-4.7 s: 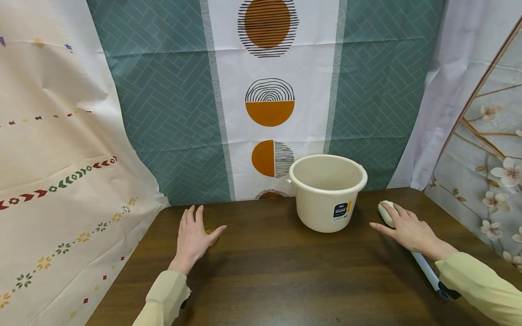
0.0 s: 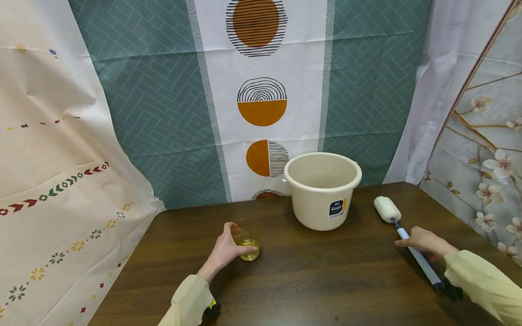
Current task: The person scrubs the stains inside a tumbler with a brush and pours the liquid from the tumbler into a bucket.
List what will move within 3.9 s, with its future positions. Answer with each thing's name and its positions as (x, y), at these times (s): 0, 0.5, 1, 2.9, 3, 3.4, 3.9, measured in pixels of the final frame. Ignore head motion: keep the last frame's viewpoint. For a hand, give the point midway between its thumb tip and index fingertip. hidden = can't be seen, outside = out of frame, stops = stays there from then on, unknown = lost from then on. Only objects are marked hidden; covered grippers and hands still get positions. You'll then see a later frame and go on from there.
amber glass tumbler: (247, 241) (258, 243) (269, 245) (282, 249) stops
sponge brush with blue handle: hidden (410, 245) (410, 244) hidden (420, 208) (407, 194) (392, 186)
left hand: (244, 237) (255, 240) (267, 242) (278, 247) stops

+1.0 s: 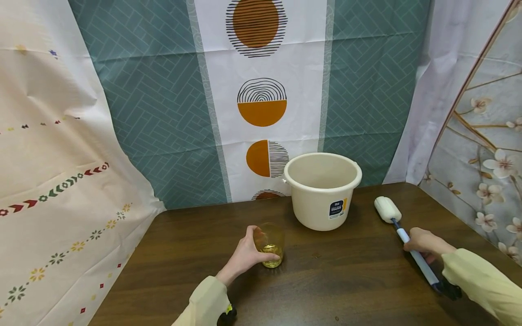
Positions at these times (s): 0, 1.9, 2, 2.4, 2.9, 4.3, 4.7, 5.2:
amber glass tumbler: (269, 245) (282, 249) stops
sponge brush with blue handle: (410, 244) hidden (420, 208) (407, 194) (392, 186) (346, 199) (345, 205) (343, 208)
left hand: (267, 243) (278, 248) stops

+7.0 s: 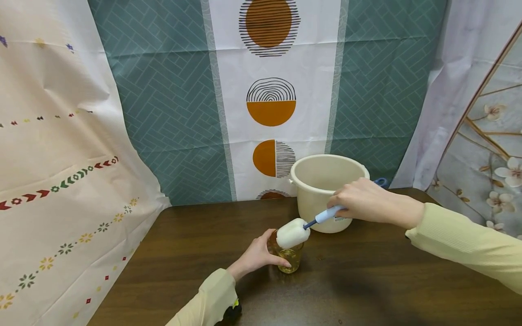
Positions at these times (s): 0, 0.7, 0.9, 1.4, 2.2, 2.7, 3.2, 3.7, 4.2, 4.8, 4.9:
sponge brush with blue handle: (330, 213) (321, 212) (318, 212) (311, 213) (307, 216) (306, 218) (306, 218) (307, 218) (305, 218) stops
right hand: (334, 214) (327, 211) (324, 212) (316, 215) (309, 220) (309, 217) (309, 219) (310, 221) (307, 219) (306, 214) (307, 214)

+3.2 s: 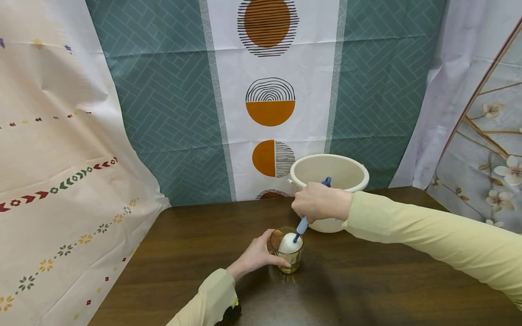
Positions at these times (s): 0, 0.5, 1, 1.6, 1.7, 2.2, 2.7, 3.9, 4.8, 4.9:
right hand: (309, 219) (310, 221) (307, 219) (306, 214) (306, 214) (306, 210) (308, 215) (301, 209) (308, 211) (308, 211)

